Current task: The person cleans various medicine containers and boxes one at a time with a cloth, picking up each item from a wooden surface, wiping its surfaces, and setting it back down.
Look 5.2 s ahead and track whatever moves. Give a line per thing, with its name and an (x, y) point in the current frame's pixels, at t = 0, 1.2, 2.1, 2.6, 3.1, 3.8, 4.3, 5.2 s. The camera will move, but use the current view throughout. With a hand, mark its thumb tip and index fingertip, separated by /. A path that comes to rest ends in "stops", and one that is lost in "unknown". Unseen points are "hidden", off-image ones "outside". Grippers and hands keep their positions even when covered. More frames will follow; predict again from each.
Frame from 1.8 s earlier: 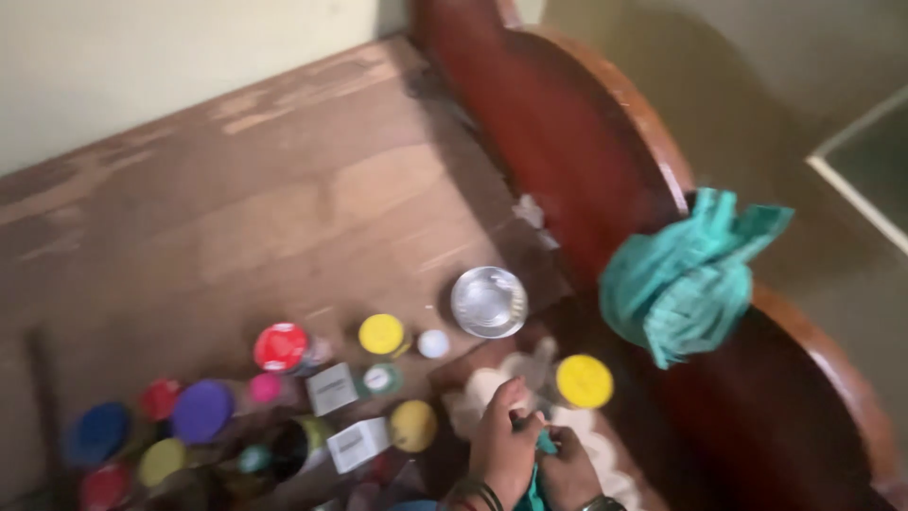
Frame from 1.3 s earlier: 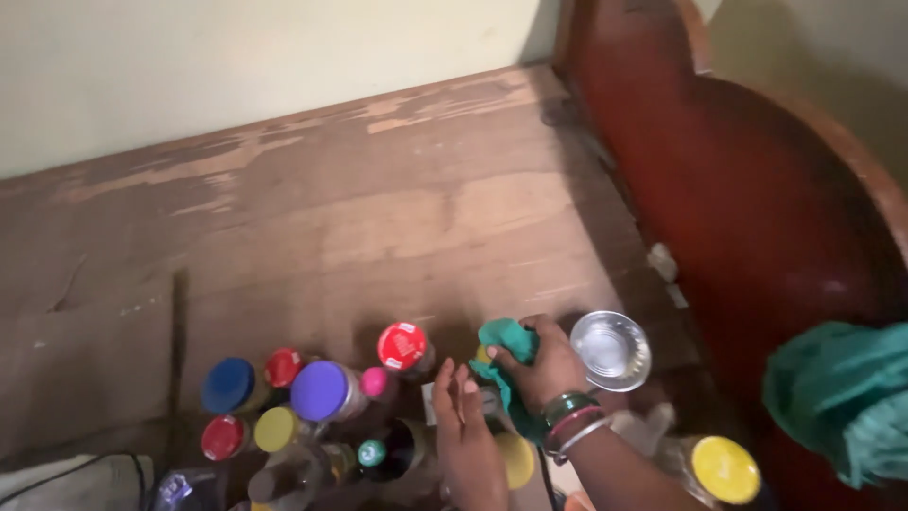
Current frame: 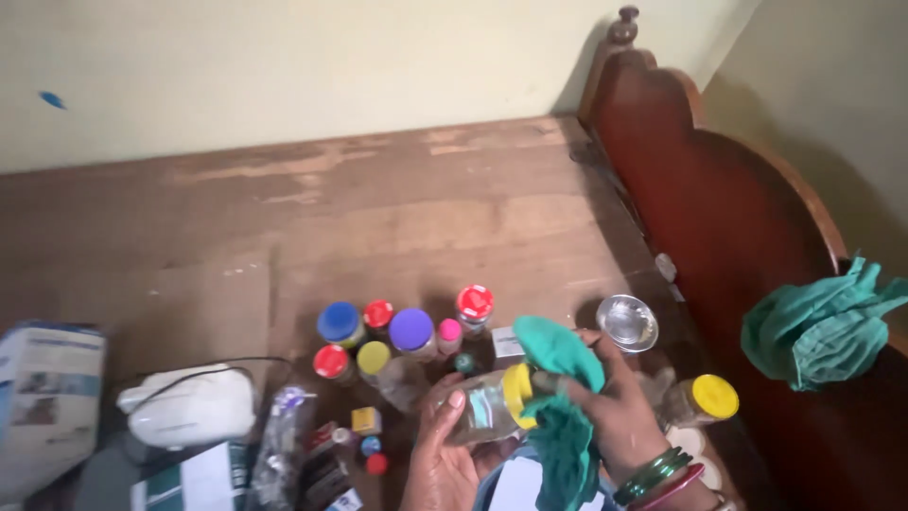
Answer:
green wiping cloth: (562, 405) (427, 405) (469, 385) (428, 380) (481, 384) (190, 476) (221, 492) outside
small labelled jar with yellow lid: (491, 405) (364, 417) (245, 496) (378, 429) (321, 484) hidden hidden (320, 420)
left hand: (450, 397)/(456, 374) (318, 350)/(345, 347) (264, 441)/(236, 409) (340, 335)/(361, 363) outside/(323, 396) (337, 471)/(344, 367) (336, 461)/(344, 398) (287, 415)/(317, 376)
right hand: (548, 382)/(557, 339) (416, 437)/(444, 329) (488, 335)/(500, 299) (420, 413)/(440, 324) (470, 342)/(488, 287) (226, 509)/(243, 385) outside/(216, 444) outside/(247, 498)

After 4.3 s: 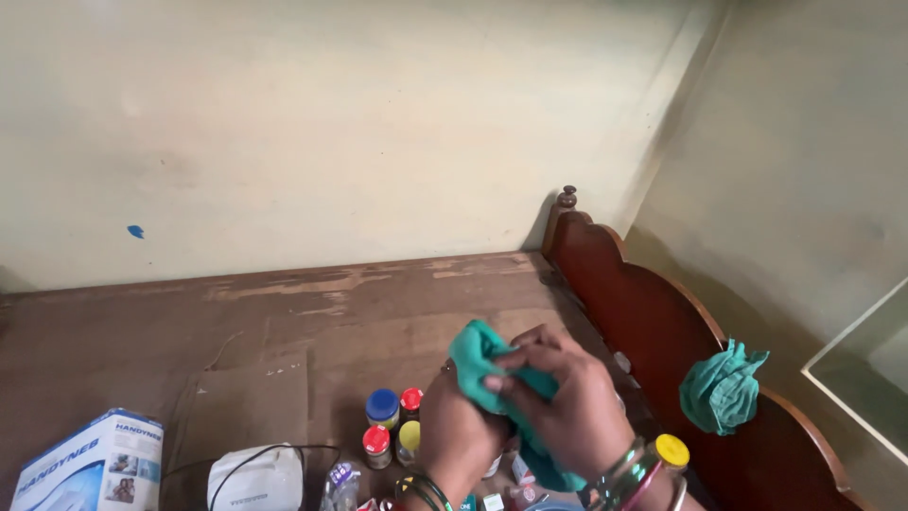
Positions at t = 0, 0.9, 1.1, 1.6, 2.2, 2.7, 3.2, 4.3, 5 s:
green wiping cloth: (497, 380) (500, 389) (542, 385) (588, 397) (557, 433) (558, 422) (537, 428) (552, 428) (556, 399)
small labelled jar with yellow lid: hidden (499, 378) (502, 390) (510, 383) (511, 393) (515, 399) (502, 383) (497, 347) (508, 333)
left hand: (506, 398)/(499, 376) (488, 374)/(492, 361) (522, 402)/(499, 351) (528, 397)/(506, 353) (516, 406)/(516, 361) (535, 405)/(521, 355) (511, 384)/(508, 355) (511, 357)/(494, 318) (533, 337)/(519, 302)
right hand: (488, 391)/(491, 365) (515, 387)/(523, 367) (531, 372)/(537, 354) (572, 363)/(572, 340) (520, 396)/(520, 360) (535, 380)/(537, 364) (512, 406)/(505, 385) (521, 368)/(517, 344) (535, 342)/(535, 320)

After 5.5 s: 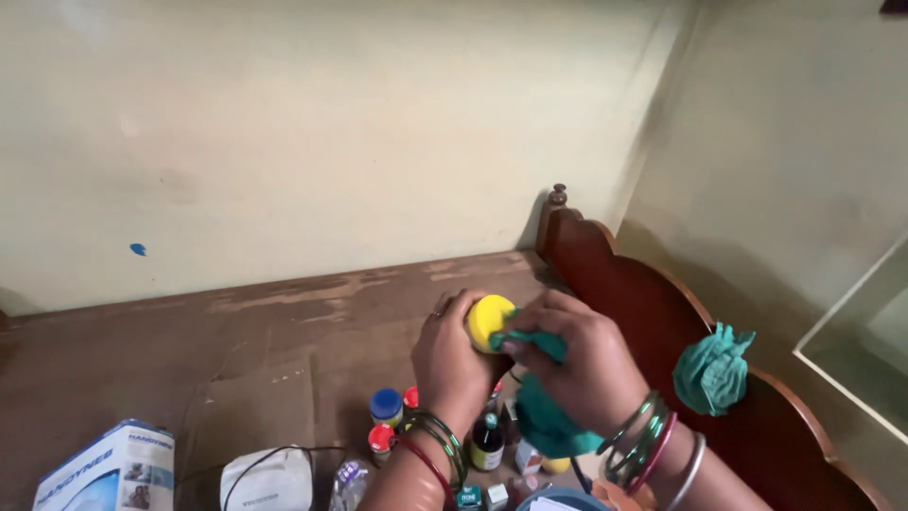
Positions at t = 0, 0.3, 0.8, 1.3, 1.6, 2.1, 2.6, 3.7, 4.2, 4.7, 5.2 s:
green wiping cloth: (545, 397) (521, 383) (563, 417) (540, 399) (556, 405) (524, 376) (544, 368) (526, 399) (516, 400) (500, 390) (502, 390)
small labelled jar with yellow lid: (490, 328) (478, 321) (493, 351) (494, 360) (493, 350) (491, 364) (473, 354) (484, 364) (476, 354) (467, 352) (461, 350)
left hand: (513, 348)/(487, 300) (501, 330)/(476, 294) (514, 374)/(490, 327) (512, 368)/(496, 329) (514, 373)/(492, 324) (519, 382)/(495, 334) (489, 337)/(482, 329) (466, 313)/(484, 318) (458, 305)/(468, 313) (446, 304)/(461, 313) (412, 308)/(436, 322)
right hand: (509, 347)/(503, 324) (491, 331)/(490, 310) (515, 369)/(516, 347) (504, 344)/(512, 326) (514, 353)/(521, 334) (495, 340)/(498, 324) (567, 292)/(558, 293) (499, 303)/(479, 334) (490, 304)/(467, 338) (497, 320)/(481, 358) (502, 324)/(480, 338)

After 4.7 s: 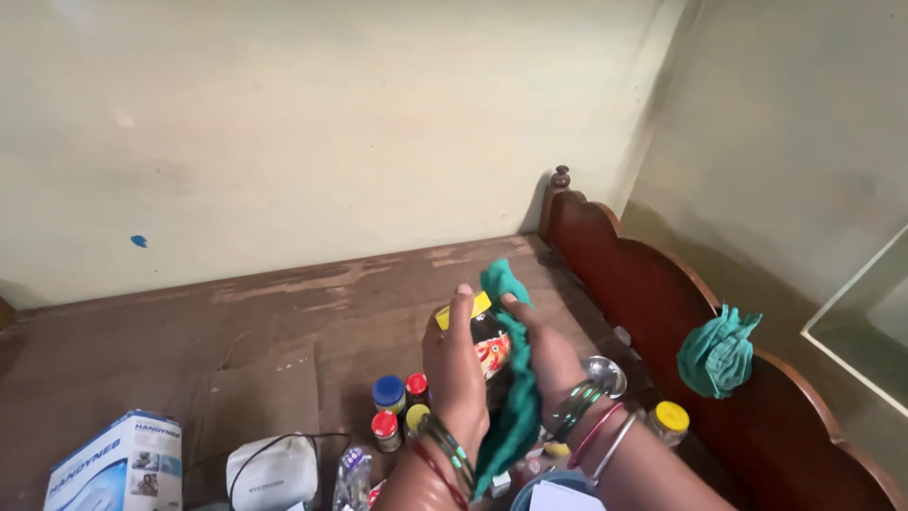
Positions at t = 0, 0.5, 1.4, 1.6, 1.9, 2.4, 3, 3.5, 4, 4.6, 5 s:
green wiping cloth: (514, 376) (515, 377) (516, 360) (515, 360) (488, 317) (488, 306) (512, 319) (519, 384) (530, 325) (501, 354) (469, 297)
small labelled jar with yellow lid: (480, 338) (474, 336) (481, 353) (478, 353) (461, 342) (460, 341) (480, 343) (483, 357) (471, 346) (458, 345) (438, 335)
left hand: (457, 290)/(473, 298) (423, 294)/(448, 307) (462, 298)/(488, 313) (456, 291)/(480, 307) (454, 295)/(466, 310) (445, 293)/(465, 309) (452, 293)/(473, 306) (422, 284)/(445, 303) (436, 309)/(468, 321) (453, 297)/(462, 303) (439, 292)/(459, 302)
right hand: (510, 305)/(494, 344) (515, 310)/(493, 324) (504, 295)/(495, 326) (502, 297)/(490, 329) (487, 302)/(483, 329) (485, 310)/(479, 321) (511, 303)/(501, 326) (520, 319)/(492, 333) (510, 313)/(524, 309) (480, 285)/(473, 314) (469, 298)/(489, 287)

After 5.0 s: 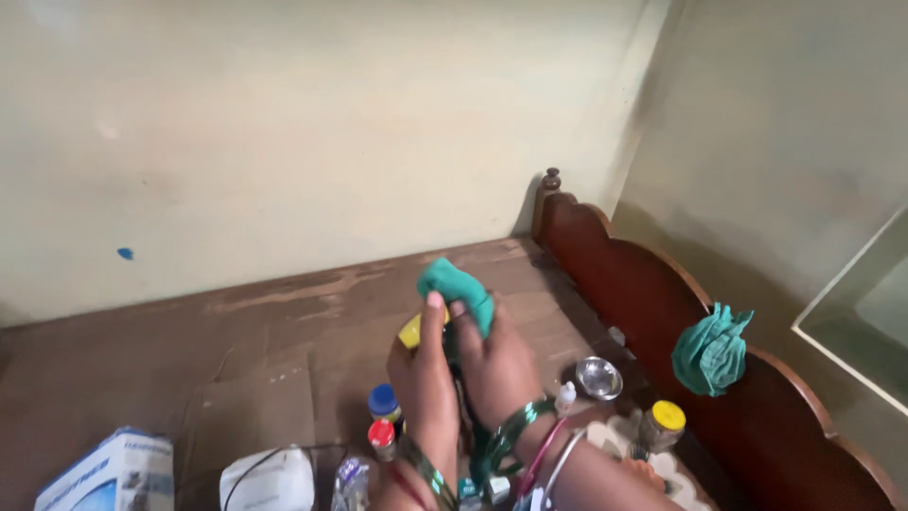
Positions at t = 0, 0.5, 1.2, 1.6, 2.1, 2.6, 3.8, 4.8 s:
green wiping cloth: (461, 305) (484, 322) (461, 325) (468, 323) (524, 350) (556, 331) (563, 483) (637, 501)
small labelled jar with yellow lid: (431, 345) (449, 344) (419, 332) (427, 325) (459, 325) (506, 338) (565, 384) (630, 448)
left hand: (431, 302)/(452, 311) (444, 306)/(448, 310) (427, 299)/(449, 301) (436, 299)/(447, 298) (447, 283)/(455, 286) (484, 278)/(494, 289) (558, 345)/(546, 347) (648, 459)/(625, 426)
right hand: (461, 307)/(481, 295) (472, 304)/(483, 305) (447, 337)/(469, 301) (455, 342)/(482, 308) (543, 300)/(520, 314) (576, 292)/(542, 293) (586, 421)/(556, 444) (627, 483)/(625, 481)

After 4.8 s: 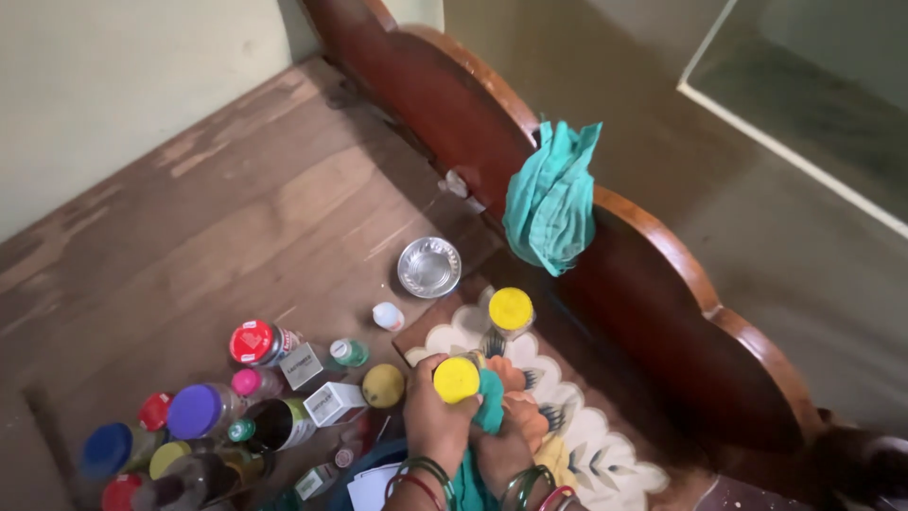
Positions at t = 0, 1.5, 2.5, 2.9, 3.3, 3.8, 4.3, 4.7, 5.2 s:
green wiping cloth: (482, 433) (376, 442) outside outside hidden hidden hidden hidden hidden
small labelled jar with yellow lid: (457, 385) (471, 357) stops
small white medicine box: (335, 403) (315, 401) outside outside outside outside outside outside hidden
left hand: (479, 398)/(446, 358) (328, 420)/(296, 383) outside outside outside unknown
right hand: (464, 421)/(471, 402) (355, 425)/(367, 411) (162, 487)/(178, 476) outside unknown

